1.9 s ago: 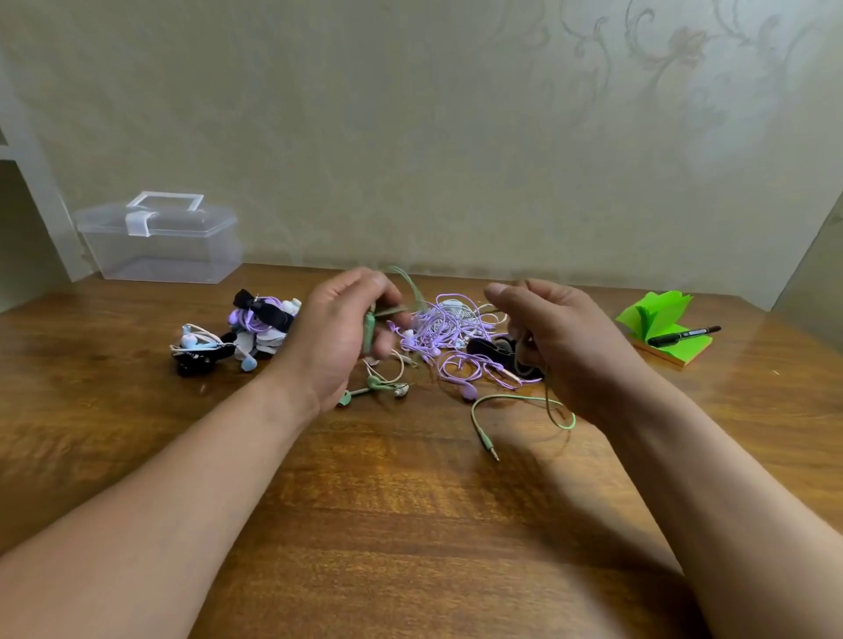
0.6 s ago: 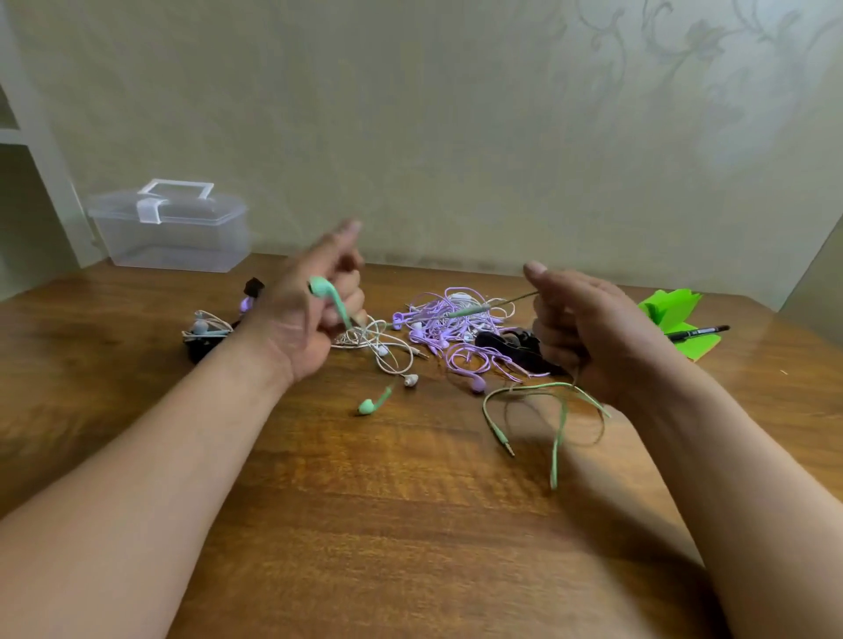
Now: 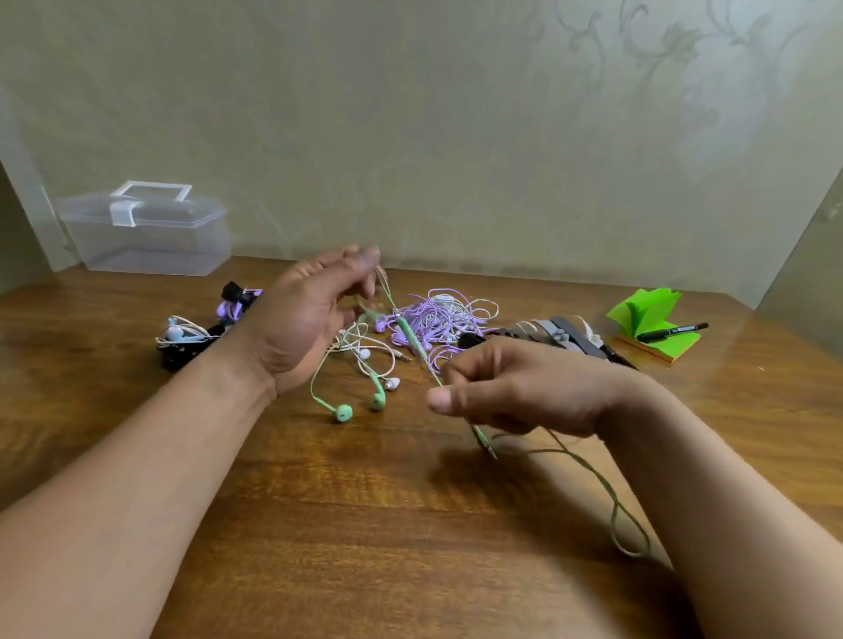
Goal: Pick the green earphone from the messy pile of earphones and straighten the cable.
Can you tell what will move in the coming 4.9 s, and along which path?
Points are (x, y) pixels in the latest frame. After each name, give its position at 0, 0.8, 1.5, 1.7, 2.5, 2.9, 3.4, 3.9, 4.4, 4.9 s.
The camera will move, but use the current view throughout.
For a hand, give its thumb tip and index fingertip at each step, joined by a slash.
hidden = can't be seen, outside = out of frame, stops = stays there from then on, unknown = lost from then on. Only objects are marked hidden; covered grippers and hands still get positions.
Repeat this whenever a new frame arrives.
green earphones: (415, 345) (400, 315) (482, 430) (493, 393) (414, 332) (430, 331) (424, 311) (435, 339) (429, 345) (428, 340)
left hand: (374, 254)/(364, 295) (425, 314)/(395, 333) (436, 339)/(430, 360) (438, 332)/(405, 355) (408, 309)/(415, 328) (417, 327)/(418, 328) (408, 312)/(408, 319) (433, 332)/(425, 339) (430, 329)/(425, 339) (419, 333)/(418, 335)
right hand: (434, 407)/(481, 409) (430, 302)/(437, 351) (408, 287)/(402, 333) (412, 286)/(444, 361) (450, 326)/(442, 351) (447, 324)/(447, 348) (455, 312)/(438, 320) (451, 329)/(443, 336) (437, 348)/(448, 359) (451, 331)/(450, 345)

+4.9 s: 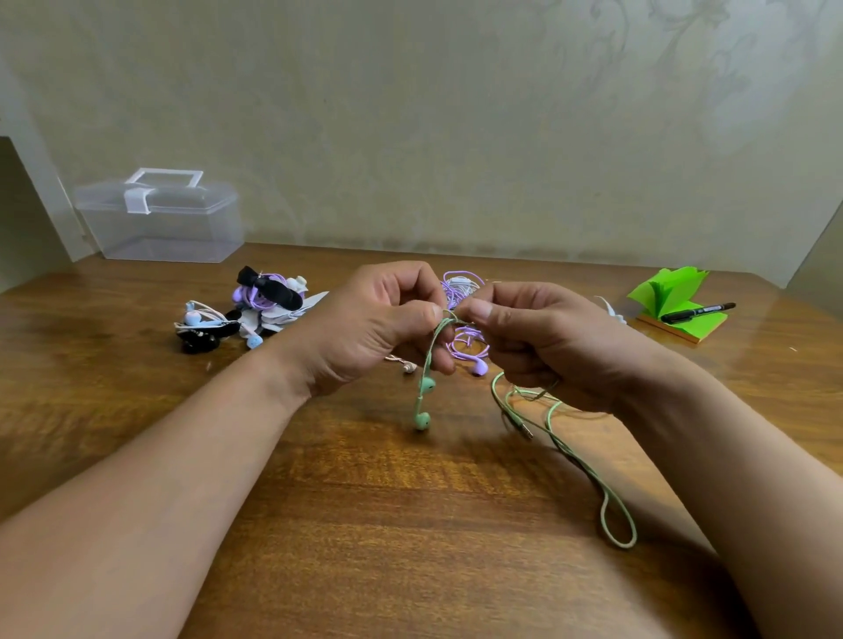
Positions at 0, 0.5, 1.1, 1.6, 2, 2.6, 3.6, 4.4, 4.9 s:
green earphones: (448, 320) (456, 321) (455, 328) (465, 322) (457, 300) (457, 312) (454, 327) (474, 320) (479, 321)
left hand: (439, 314)/(438, 316) (454, 314)/(449, 313) (447, 337)/(447, 322) (453, 314)/(444, 317) (445, 297)/(437, 296) (450, 311)/(442, 309) (445, 312)/(446, 309) (465, 327)/(456, 326) (472, 329)/(458, 327)
right hand: (472, 310)/(471, 325) (469, 319)/(463, 332) (462, 320)/(460, 337) (473, 314)/(470, 321) (471, 303)/(456, 316) (466, 305)/(468, 328) (461, 330)/(465, 344) (476, 312)/(477, 315) (485, 308)/(478, 317)

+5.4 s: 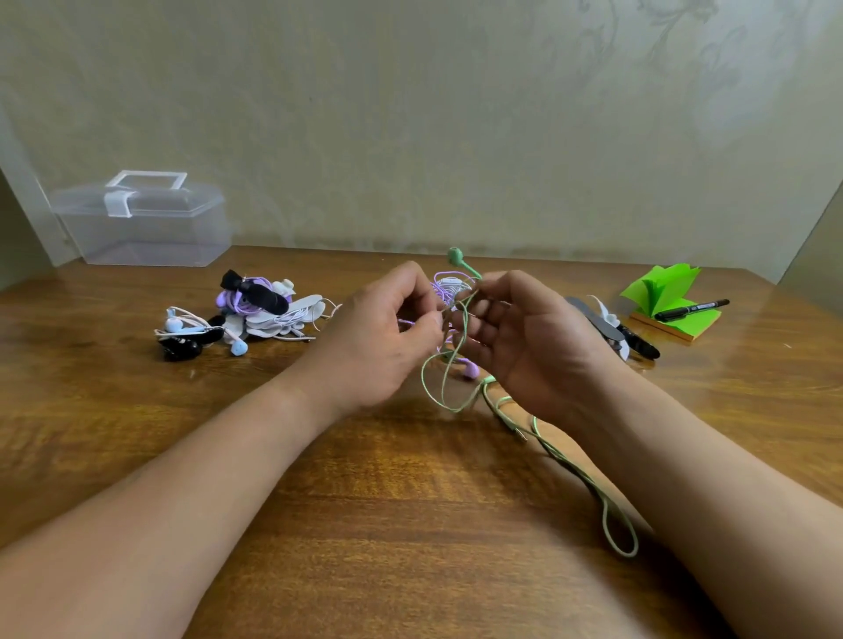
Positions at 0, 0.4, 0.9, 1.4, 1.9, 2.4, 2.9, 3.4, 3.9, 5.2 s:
green earphones: (464, 310) (473, 296) (472, 306) (467, 306) (442, 328) (442, 308) (443, 316) (451, 315) (450, 309) (451, 292)
left hand: (443, 317)/(430, 322) (434, 312)/(433, 306) (451, 319)/(446, 337) (439, 320)/(451, 309) (425, 291)/(425, 301) (432, 290)/(434, 296) (435, 286)/(435, 290) (425, 274)/(420, 278) (418, 285)/(418, 292) (444, 301)/(444, 311)
right hand: (475, 291)/(462, 294) (479, 281)/(478, 284) (477, 284)/(479, 282) (470, 290)/(467, 304) (478, 305)/(482, 320) (463, 300)/(471, 325) (463, 302)/(460, 327) (474, 304)/(466, 316) (477, 301)/(472, 314) (465, 289)/(465, 308)

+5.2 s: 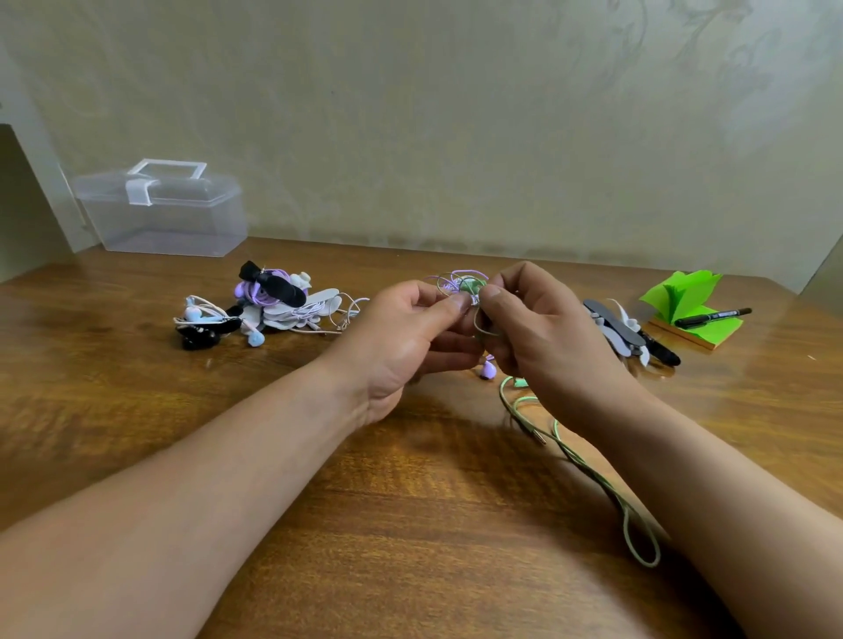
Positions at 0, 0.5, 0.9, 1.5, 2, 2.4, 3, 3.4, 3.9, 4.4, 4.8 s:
green earphones: (473, 290) (469, 294) (489, 296) (467, 308) (521, 303) (501, 344) (465, 312) (471, 316) (469, 334) (492, 339) (492, 307)
left hand: (465, 299)/(465, 310) (443, 289)/(444, 281) (435, 285)/(456, 294) (411, 279)/(422, 264) (452, 307)/(440, 347) (464, 309)/(455, 350) (429, 288)/(421, 307) (434, 276)/(427, 285) (463, 293)/(459, 308) (487, 325)/(487, 356) (427, 294)/(415, 327)
right hand: (488, 287)/(487, 307) (485, 292)/(483, 309) (516, 272)/(513, 297) (500, 277)/(505, 297) (559, 237)/(550, 259) (484, 273)/(442, 328) (499, 309)/(540, 336) (508, 303)/(535, 314) (469, 324)/(503, 352) (492, 300)/(526, 330) (542, 270)/(557, 295)

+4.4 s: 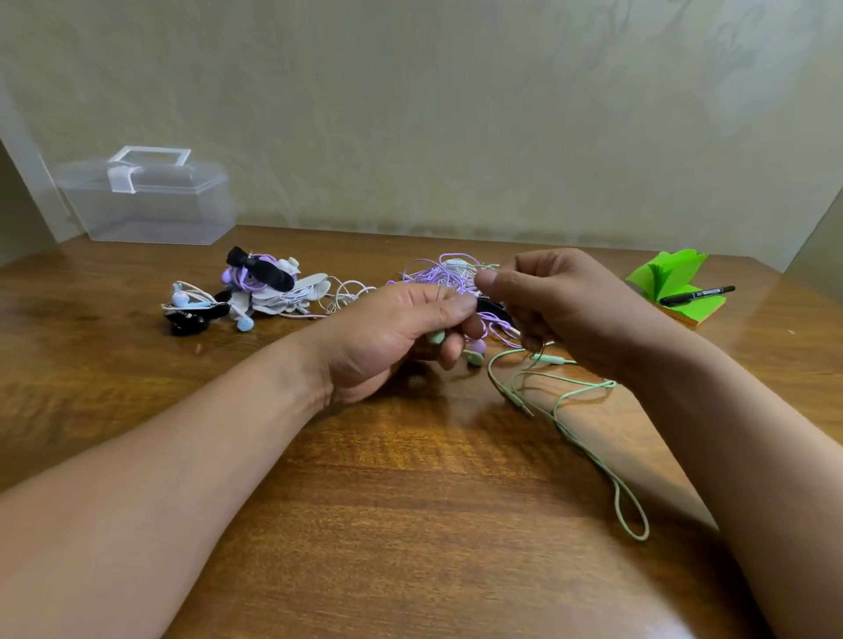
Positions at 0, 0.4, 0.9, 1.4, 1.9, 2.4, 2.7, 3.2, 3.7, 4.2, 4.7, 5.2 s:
green earphones: (477, 316) (477, 284) (429, 258) (450, 342) (460, 317) (446, 282) (431, 270) (479, 315) (433, 255) (431, 268) (441, 297) (480, 303)
left hand: (472, 302)/(472, 333) (412, 273)/(400, 305) (321, 210)/(307, 233) (443, 296)/(453, 322) (453, 313)/(458, 344) (451, 283)/(477, 255) (432, 278)/(443, 229) (464, 337)/(499, 339) (441, 273)/(457, 214) (425, 251)/(452, 222) (456, 318)/(481, 284) (469, 327)/(506, 317)
right hand: (477, 278)/(510, 306) (526, 248)/(540, 272) (504, 259)/(523, 324) (491, 237)/(454, 254) (471, 270)/(480, 305) (470, 273)/(466, 302) (454, 298)/(446, 324) (492, 267)/(488, 267) (454, 282)/(438, 299) (450, 316)/(436, 332) (473, 291)/(467, 286) (485, 269)/(493, 269)

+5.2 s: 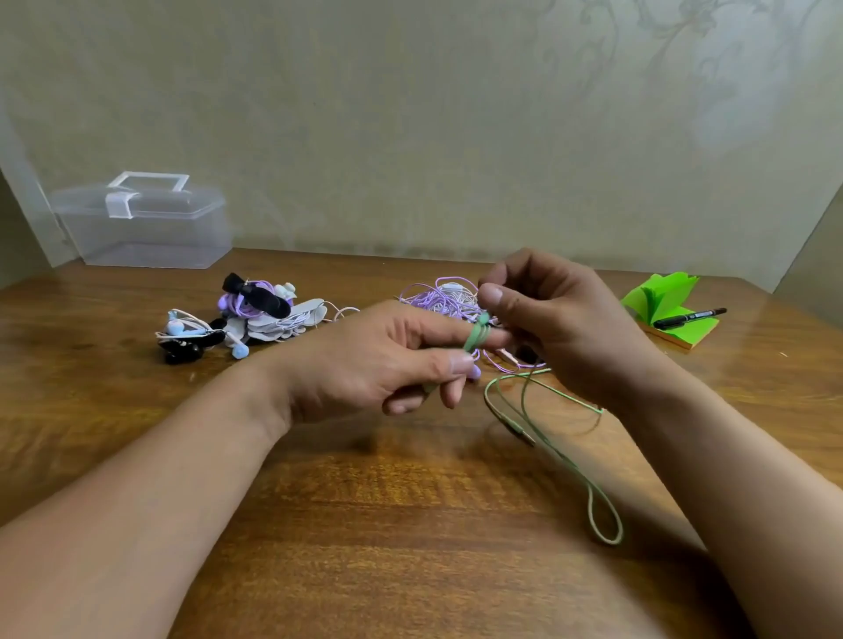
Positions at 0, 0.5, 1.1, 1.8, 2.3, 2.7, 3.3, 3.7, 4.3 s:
green earphones: (478, 332) (415, 273) (470, 312) (430, 286) (464, 322) (380, 236) (477, 322) (423, 266) (426, 279)
left hand: (467, 357)/(504, 345) (418, 296)/(433, 245) (469, 334)/(505, 311) (420, 306)/(448, 284) (454, 349)/(507, 338) (386, 249)/(395, 208) (466, 345)/(496, 345) (424, 272)/(445, 239) (424, 302)/(439, 266)
right hand: (483, 298)/(490, 298) (446, 317)/(447, 349) (483, 286)/(481, 300) (456, 311)/(462, 314) (567, 240)/(569, 244) (445, 325)/(439, 356) (493, 280)/(507, 299) (443, 319)/(421, 321) (432, 339)/(434, 357)

